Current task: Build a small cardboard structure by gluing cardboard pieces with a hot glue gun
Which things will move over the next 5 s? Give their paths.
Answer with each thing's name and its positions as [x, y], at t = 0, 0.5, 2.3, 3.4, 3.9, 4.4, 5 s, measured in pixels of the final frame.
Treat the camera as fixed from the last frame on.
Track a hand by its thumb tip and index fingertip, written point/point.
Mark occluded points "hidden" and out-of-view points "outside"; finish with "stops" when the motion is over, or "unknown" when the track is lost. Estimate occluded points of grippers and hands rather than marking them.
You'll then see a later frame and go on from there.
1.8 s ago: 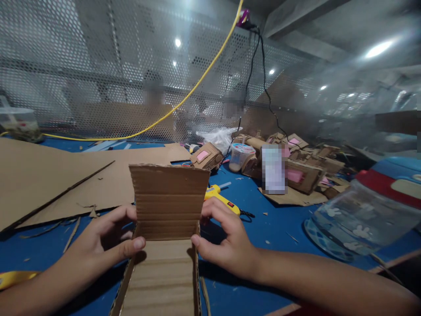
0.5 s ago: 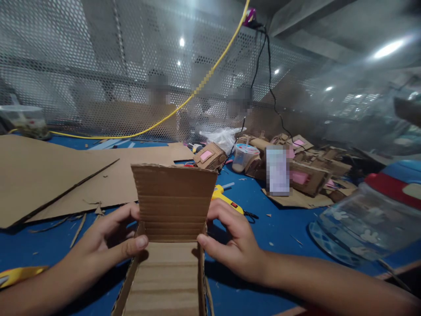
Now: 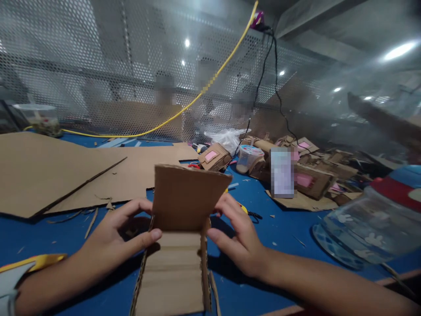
folded cardboard structure: [180, 232] [161, 236] [110, 229] stops
yellow hot glue gun: [237, 204] [225, 203] [225, 216] [228, 212] hidden hidden [222, 211]
left hand: [162, 228]/[161, 217] [138, 228]/[138, 225] [94, 226]/[103, 217] [96, 225]/[106, 216] [97, 226]/[106, 217] [95, 226]/[106, 216] [94, 227]/[106, 218]
right hand: [206, 225]/[204, 214] [224, 209]/[229, 209] [198, 219]/[206, 219] [199, 219]/[215, 222] unknown

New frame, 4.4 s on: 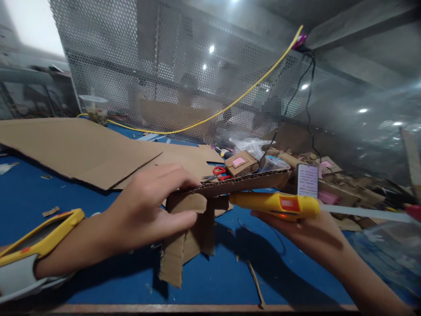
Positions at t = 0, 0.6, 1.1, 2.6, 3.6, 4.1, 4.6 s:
folded cardboard structure: [200, 205] [200, 205] [199, 205] [203, 207] [205, 204] [196, 207] [213, 209]
yellow hot glue gun: hidden [278, 208] [272, 208] [293, 213] [298, 237] [297, 245] [299, 252]
left hand: [189, 201]/[196, 195] [189, 201]/[196, 196] [189, 201]/[196, 196] [191, 194]/[193, 190] [201, 187]/[192, 185] [188, 196]/[181, 189] [220, 162]/[198, 177]

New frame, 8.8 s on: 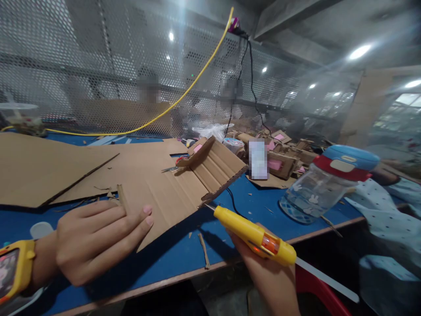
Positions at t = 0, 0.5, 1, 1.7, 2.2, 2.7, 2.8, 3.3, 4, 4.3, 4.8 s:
folded cardboard structure: hidden hidden hidden [164, 161] [167, 167] [166, 168] [166, 168] [173, 173] [173, 200] stops
yellow hot glue gun: hidden hidden [214, 170] [210, 186] stops

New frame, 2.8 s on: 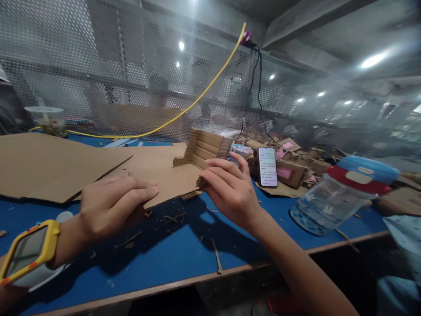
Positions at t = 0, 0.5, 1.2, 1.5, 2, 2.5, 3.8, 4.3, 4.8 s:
folded cardboard structure: [184, 171] [189, 177] [189, 202] [189, 203] [191, 201] [189, 201] stops
left hand: [145, 197]/[157, 197] [139, 162]/[150, 147] [163, 197]/[169, 193] [162, 198]/[164, 195] [162, 195]/[165, 193] [162, 197]/[165, 197] [164, 197]/[166, 196] [162, 196]/[166, 197] [161, 196]/[166, 200]
right hand: [205, 178]/[194, 178] [212, 177]/[204, 174] [209, 192]/[203, 192] [208, 192]/[204, 192] [209, 191]/[202, 191] [205, 194]/[200, 187] [206, 193]/[207, 200] [210, 192]/[206, 193] [207, 194]/[206, 191]

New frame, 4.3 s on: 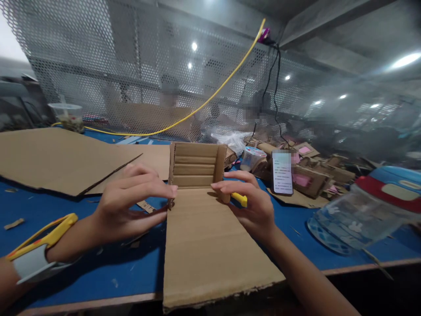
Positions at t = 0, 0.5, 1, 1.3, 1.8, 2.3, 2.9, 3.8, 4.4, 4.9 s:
folded cardboard structure: [196, 206] [196, 206] [184, 179] [189, 187] [190, 192] [190, 195] stops
left hand: [171, 197]/[175, 199] [170, 198]/[175, 202] [158, 177]/[171, 168] [168, 184]/[175, 184] [165, 190]/[178, 189] [162, 195]/[179, 183] [158, 199]/[177, 187] unknown
right hand: [220, 196]/[217, 197] [218, 198]/[217, 195] [211, 175]/[199, 170] [213, 185]/[201, 179] [216, 189]/[206, 186] [215, 191]/[208, 185] [219, 194]/[208, 191] stops

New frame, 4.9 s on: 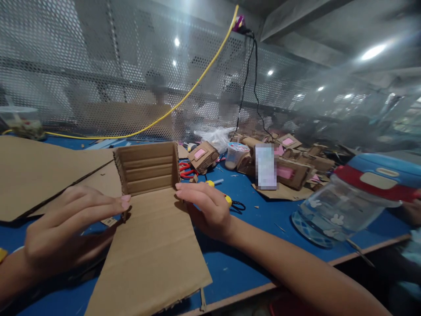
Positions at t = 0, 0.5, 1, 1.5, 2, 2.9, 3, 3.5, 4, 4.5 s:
left hand: [117, 216]/[133, 200] [103, 213]/[126, 200] [111, 212]/[127, 198] [113, 214]/[128, 198] [114, 214]/[128, 201] [113, 211]/[129, 199] [112, 211]/[126, 198] [115, 212]/[130, 201] [114, 214]/[128, 202] [110, 215]/[125, 206]

